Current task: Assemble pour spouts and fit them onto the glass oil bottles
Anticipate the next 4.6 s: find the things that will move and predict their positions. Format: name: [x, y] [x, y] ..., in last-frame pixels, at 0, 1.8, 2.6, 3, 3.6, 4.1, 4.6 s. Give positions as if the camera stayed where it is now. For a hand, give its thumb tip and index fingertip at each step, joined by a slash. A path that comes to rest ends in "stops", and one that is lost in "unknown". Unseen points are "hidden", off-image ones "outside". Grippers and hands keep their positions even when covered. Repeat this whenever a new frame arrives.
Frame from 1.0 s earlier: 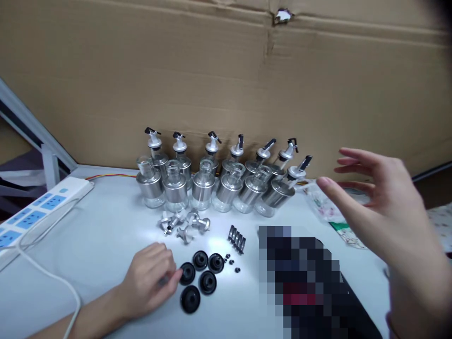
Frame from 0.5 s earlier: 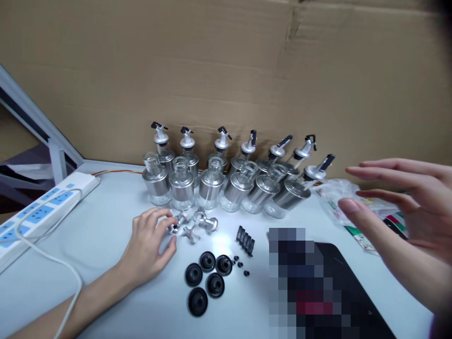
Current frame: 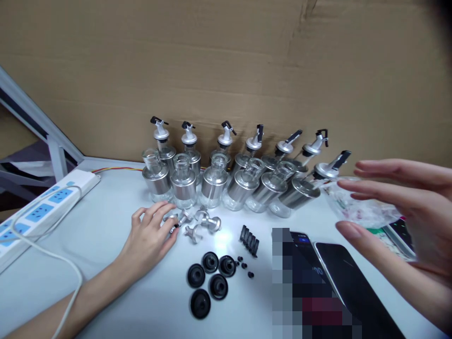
silver pour spout: [179, 220] [216, 277] [214, 255] [211, 256] [208, 251] [212, 250] [216, 250]
black round stopper: [227, 266] [227, 266] [227, 266] [227, 266] [220, 282] [220, 278] [223, 277]
left hand: [177, 222]/[176, 225] [217, 295]/[217, 276] [205, 269]/[216, 259] [209, 269]/[215, 256] [207, 271]/[212, 248] [198, 271]/[213, 242] [199, 273]/[217, 248]
right hand: [340, 220]/[338, 187] [233, 287]/[220, 284] [244, 260]/[234, 262] [233, 267]/[223, 260] [242, 301]/[221, 285] [239, 298]/[223, 288] [241, 292]/[230, 281]

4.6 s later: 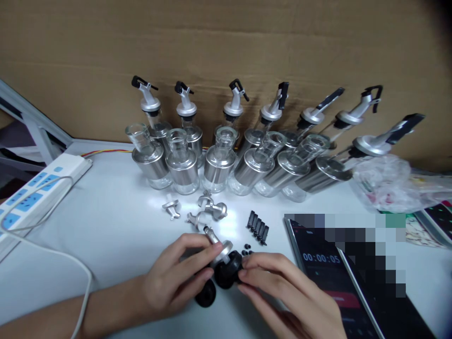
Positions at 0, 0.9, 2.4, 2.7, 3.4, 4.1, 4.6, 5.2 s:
silver pour spout: [221, 249] [222, 259] [239, 259] [238, 260] [238, 264] [237, 271] [227, 271] [224, 279]
black round stopper: [229, 269] [227, 280] [236, 284] [238, 287] [240, 291] [242, 298] [229, 293] [227, 301]
left hand: [202, 269]/[222, 245] [214, 300]/[227, 261] [209, 303]/[233, 264] [210, 306]/[234, 264] [208, 308]/[233, 272] [212, 308]/[241, 281] [222, 306]/[224, 280] [218, 306]/[221, 288]
right hand: [250, 289]/[238, 280] [245, 299]/[231, 294] [249, 293]/[234, 260] [244, 295]/[230, 261] [250, 304]/[229, 273] [245, 302]/[227, 278] [229, 308]/[215, 272] [243, 316]/[216, 291]

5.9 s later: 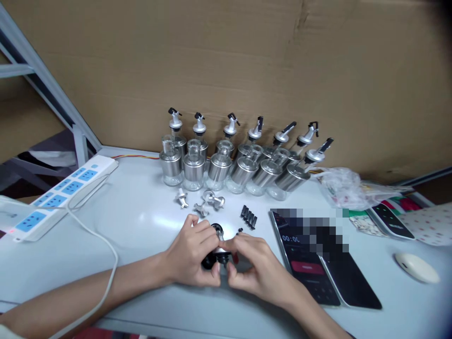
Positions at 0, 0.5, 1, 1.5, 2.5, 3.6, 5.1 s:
silver pour spout: [221, 246] [221, 230] [220, 231] [215, 228] [214, 230] [222, 234] [221, 236]
black round stopper: [222, 258] [220, 243] [214, 236] [208, 228] hidden [211, 237] [209, 238]
black flip lever: [254, 222] [254, 222] [255, 223] [262, 223] [232, 246] [233, 229] [232, 234]
left hand: [215, 258]/[213, 257] [220, 246]/[222, 234] [208, 242]/[225, 237] [207, 239]/[224, 236] [217, 241]/[220, 244] [219, 240]/[228, 232] [220, 242]/[225, 229]
right hand: [232, 259]/[222, 258] [230, 248]/[227, 240] [257, 227]/[259, 229] [272, 228]/[270, 232] [229, 248]/[236, 246] [237, 227]/[228, 222] [233, 240]/[230, 221]

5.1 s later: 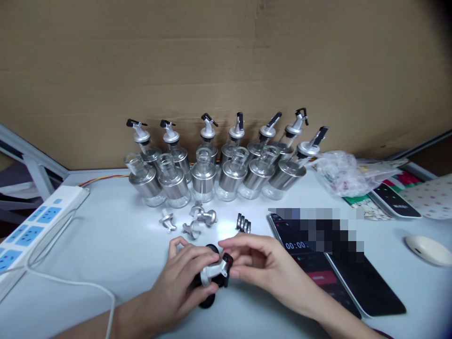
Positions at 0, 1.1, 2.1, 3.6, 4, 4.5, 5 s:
black flip lever: [227, 266] [226, 262] [228, 269] [224, 267] [224, 268] [224, 271] [222, 278]
left hand: [212, 283]/[217, 261] [214, 279]/[217, 264] [216, 289]/[217, 269] [216, 291]/[215, 267] [217, 296]/[217, 268] [218, 302]/[218, 269] [212, 298]/[216, 270]
right hand: [227, 278]/[220, 254] [224, 266]/[226, 256] [223, 285]/[227, 261] [220, 276]/[223, 260] [219, 278]/[223, 261] [222, 280]/[222, 261] [222, 278]/[219, 269]

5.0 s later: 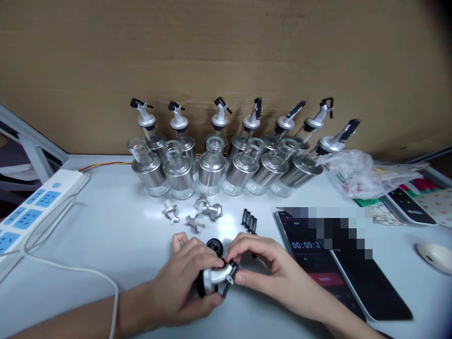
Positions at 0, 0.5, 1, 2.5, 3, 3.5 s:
silver pour spout: [216, 278] [214, 276] [212, 275] [214, 276] [266, 285] hidden
black round stopper: [201, 283] [200, 283] [200, 282] [202, 283] [268, 308] hidden
black flip lever: [230, 276] [229, 275] [228, 274] [230, 278] [260, 258] hidden
left hand: [220, 297]/[223, 267] [212, 289]/[219, 271] [206, 287]/[219, 270] [204, 272]/[222, 266] [203, 265]/[222, 248] [204, 270]/[227, 264]
right hand: [230, 276]/[227, 266] [228, 279]/[226, 269] [227, 281]/[224, 269] [225, 285]/[230, 280] [279, 248]/[265, 249] [270, 160]/[275, 146]

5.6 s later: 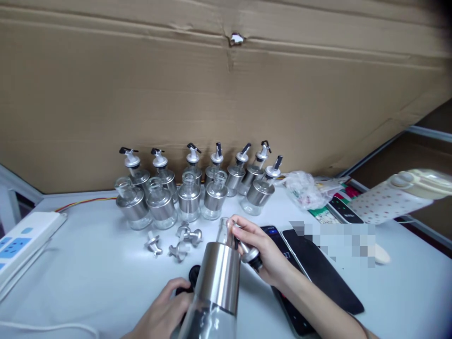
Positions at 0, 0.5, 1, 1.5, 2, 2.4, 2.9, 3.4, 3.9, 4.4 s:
silver pour spout: [248, 252] [240, 261] [242, 261] [251, 237] [241, 221] [226, 216] [220, 217] [218, 224] [222, 233] [258, 212]
black round stopper: [256, 264] [248, 272] [249, 271] [254, 249] [237, 230] [227, 228] [218, 225] [217, 233] [221, 244] [253, 223]
black flip lever: hidden hidden [238, 236] [248, 224] [245, 212] [225, 205] [224, 207] [221, 213] [223, 221] [265, 199]
glass oil bottle with steel sleeve: [218, 280] [212, 294] [211, 296] [216, 309] [218, 305] [215, 302] [209, 296] [208, 301] [214, 310] [234, 265]
left hand: [191, 330]/[207, 301] outside/[210, 323] [220, 336]/[223, 279] outside/[213, 294] outside/[218, 311] outside/[221, 294] outside/[217, 287] outside/[215, 288] outside/[207, 311] [201, 333]/[209, 300]
right hand: [230, 227]/[234, 233] [224, 236]/[227, 245] [228, 235]/[232, 233] [246, 224]/[250, 222] [247, 214]/[249, 213] [235, 254]/[226, 219] [222, 330]/[217, 217] [226, 304]/[217, 228] [221, 268]/[223, 240] [252, 230]/[260, 216]

